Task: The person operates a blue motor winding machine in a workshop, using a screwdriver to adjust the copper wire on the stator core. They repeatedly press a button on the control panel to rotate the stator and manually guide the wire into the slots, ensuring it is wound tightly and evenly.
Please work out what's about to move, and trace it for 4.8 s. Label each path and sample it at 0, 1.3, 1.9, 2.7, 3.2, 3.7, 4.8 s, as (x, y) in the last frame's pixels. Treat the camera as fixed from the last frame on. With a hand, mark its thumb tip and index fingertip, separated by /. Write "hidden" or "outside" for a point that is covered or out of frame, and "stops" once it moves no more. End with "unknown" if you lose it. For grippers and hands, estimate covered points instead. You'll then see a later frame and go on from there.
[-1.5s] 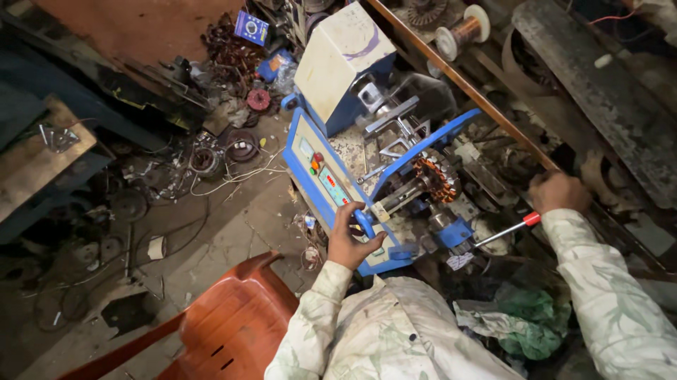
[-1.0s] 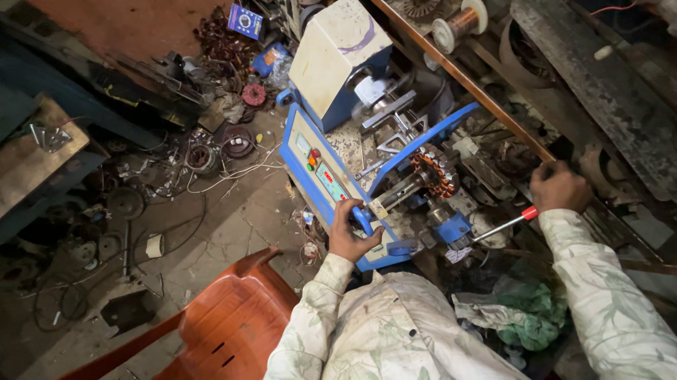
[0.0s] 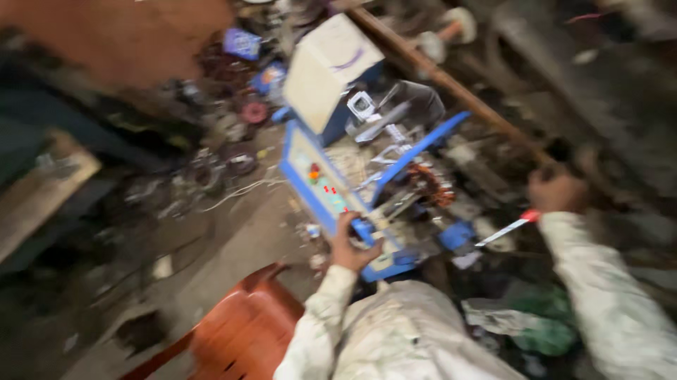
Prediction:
right hand: (539, 170)/(548, 171) (535, 162)/(540, 168) (532, 168)/(538, 174) (534, 171)/(538, 175) (535, 169)/(539, 172) (532, 170)/(536, 172) (531, 171)/(533, 175)

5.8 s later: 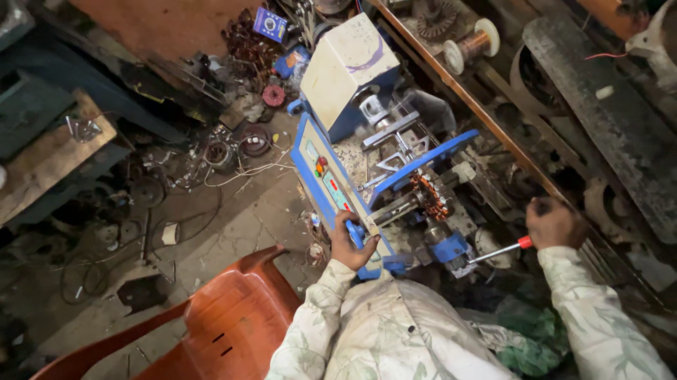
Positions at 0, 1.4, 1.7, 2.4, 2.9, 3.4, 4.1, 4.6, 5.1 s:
left hand: (375, 236)/(354, 217) (369, 236)/(349, 217) (371, 237)/(349, 217) (374, 240)/(351, 216) (315, 196)/(322, 178) (331, 162)/(343, 170) (373, 142)/(355, 120) (370, 178)/(358, 150) (396, 156)/(409, 143)
right hand: (533, 200)/(540, 206) (515, 223)/(537, 226) (515, 221)/(524, 220) (515, 212)/(531, 219) (521, 208)/(534, 206) (525, 209)/(537, 208) (527, 205)/(535, 205) stops

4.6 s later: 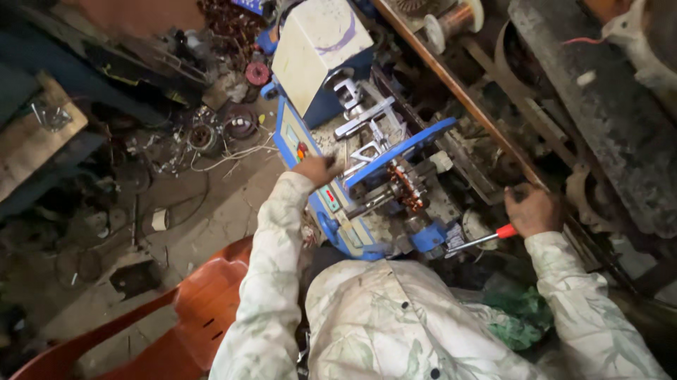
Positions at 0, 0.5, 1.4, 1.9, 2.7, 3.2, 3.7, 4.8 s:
red-handled metal lever: (484, 239) (484, 239) (484, 241) (458, 259) (473, 274) stops
left hand: (344, 167)/(332, 137) (362, 149)/(375, 136) (362, 192)/(372, 165) (356, 185)/(374, 168) (361, 186)/(371, 165) (353, 191)/(367, 170) (353, 195)/(366, 173) (356, 190)/(367, 171)
right hand: (506, 188)/(515, 190) (503, 189)/(511, 191) (534, 197)/(530, 196) (487, 231)/(484, 231) (404, 190)/(414, 171) (404, 183)/(407, 168) (403, 184)/(404, 165) (400, 181)/(401, 161)

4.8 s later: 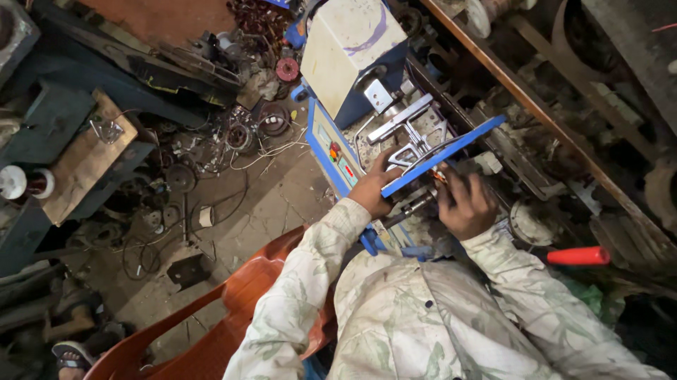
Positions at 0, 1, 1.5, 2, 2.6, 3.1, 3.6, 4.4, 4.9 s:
red-handled metal lever: (566, 256) (531, 253) (535, 246) (531, 242) stops
left hand: (395, 196)/(407, 177) (391, 201)/(404, 180) (386, 204)/(396, 175) (282, 173)/(306, 172) (353, 199)/(353, 196) (370, 239)/(378, 232) (299, 208)/(312, 200) (347, 186)/(336, 164) (345, 189)/(337, 167)
right hand: (444, 187)/(445, 167) (542, 203)/(551, 199) (606, 195)/(612, 192) (607, 189)/(614, 188) (600, 195)/(608, 195) (597, 195)/(604, 194) (589, 190)/(597, 191) (590, 188)/(604, 186) unknown

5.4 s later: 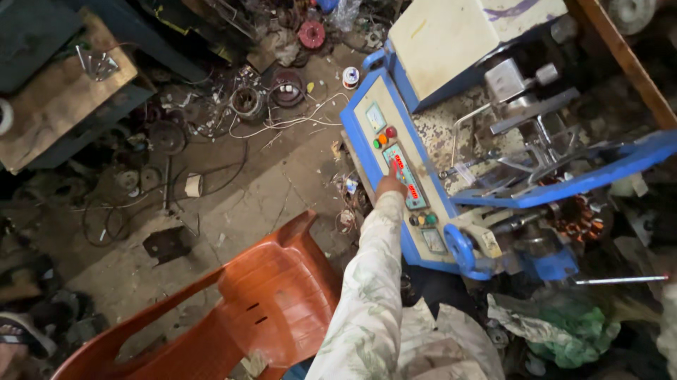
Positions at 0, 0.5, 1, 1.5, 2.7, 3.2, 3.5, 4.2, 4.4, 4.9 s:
blue handwheel: (458, 248) (458, 248) (458, 248) (458, 248) (458, 248) (491, 245) (478, 237) (472, 237) stops
left hand: (400, 191)/(390, 158) (358, 280)/(356, 277) (330, 271)/(323, 270) (378, 251)/(369, 243) outside (521, 274)/(538, 262) (500, 246)/(517, 232) (498, 246)/(509, 234) stops
right hand: (652, 222)/(655, 221) (635, 221)/(639, 226) (612, 223)/(621, 231) (619, 231)/(634, 240) (602, 215)/(622, 211) (636, 215)/(651, 212) (650, 209)/outside (649, 211)/(671, 217) (648, 222)/(676, 218) (669, 209)/outside

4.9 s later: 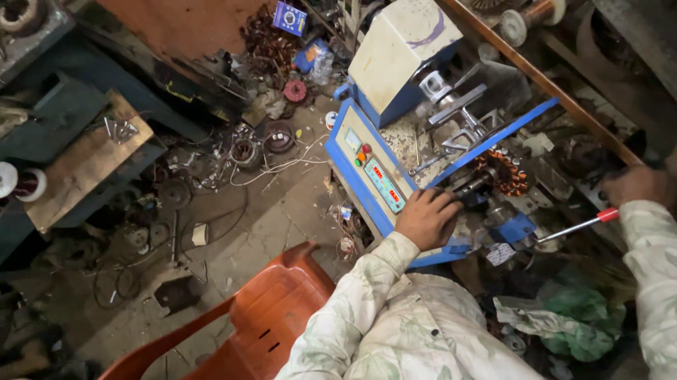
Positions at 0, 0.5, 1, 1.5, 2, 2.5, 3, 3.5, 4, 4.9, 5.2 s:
right hand: (606, 177)/(623, 180) (625, 166)/(627, 170) (632, 172)/(635, 178) stops

